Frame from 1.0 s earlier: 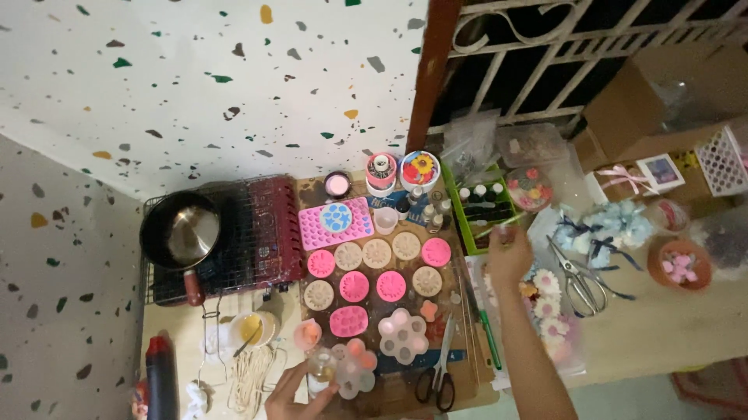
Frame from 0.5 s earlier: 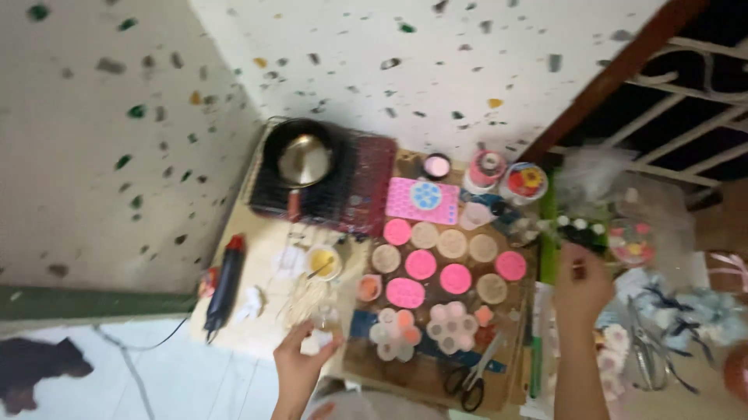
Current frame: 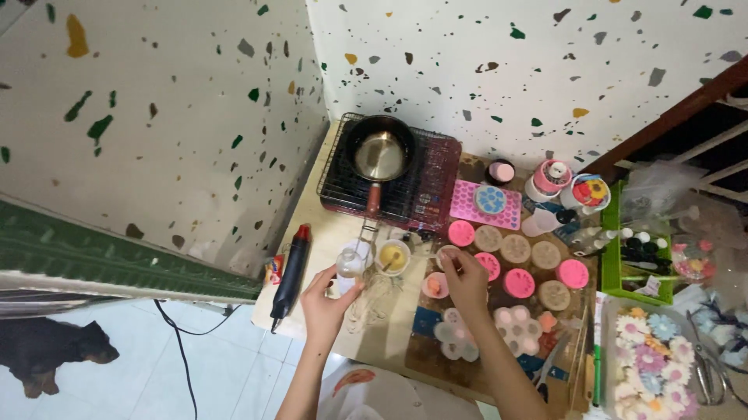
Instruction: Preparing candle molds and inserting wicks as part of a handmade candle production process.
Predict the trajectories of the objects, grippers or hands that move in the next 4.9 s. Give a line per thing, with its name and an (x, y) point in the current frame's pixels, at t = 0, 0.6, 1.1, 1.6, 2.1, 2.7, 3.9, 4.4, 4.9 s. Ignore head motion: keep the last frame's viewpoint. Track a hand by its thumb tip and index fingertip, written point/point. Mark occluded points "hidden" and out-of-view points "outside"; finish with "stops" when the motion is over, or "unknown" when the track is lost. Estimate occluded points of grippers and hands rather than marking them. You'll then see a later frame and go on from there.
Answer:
small clear bottle with white label: (347, 270) (363, 254) (373, 247) (382, 253) (388, 259) (389, 259) (389, 250) (369, 240) (364, 242)
clear plastic pipette: (432, 255) (425, 244) (448, 240) (419, 255) (408, 263) (410, 261) (423, 253) (435, 248) (416, 246)
left hand: (362, 286)/(342, 265) (375, 270)/(358, 245) (374, 265)/(363, 238) (371, 267)/(368, 238) (377, 271)/(375, 242) (377, 273)/(376, 241) (375, 263)/(375, 235) (364, 254)/(360, 226) (362, 255)/(355, 230)
right hand: (446, 256)/(447, 251) (444, 244)/(448, 242) (493, 244)/(484, 240) (444, 255)/(441, 251) (417, 262)/(419, 258) (416, 262)/(419, 254) (440, 256)/(440, 250) (474, 253)/(468, 255) (436, 249)/(438, 248)

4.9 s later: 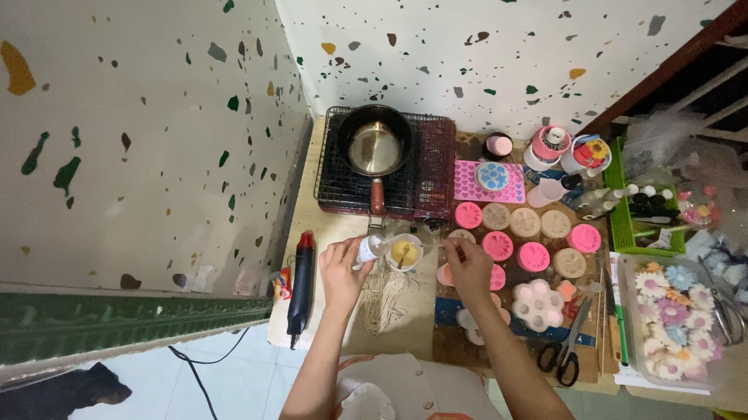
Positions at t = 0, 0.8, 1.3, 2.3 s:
small clear bottle with white label: (372, 249) (378, 248) (398, 255) (398, 255)
clear plastic pipette: (427, 244) (442, 242) (421, 255) (416, 253)
left hand: (372, 263)/(360, 238) (371, 265)/(363, 239) (390, 269)/(383, 244) (389, 270)/(384, 243)
right hand: (448, 244)/(449, 242) (478, 241)/(474, 239) (435, 253)/(432, 251) (423, 254)/(424, 247)

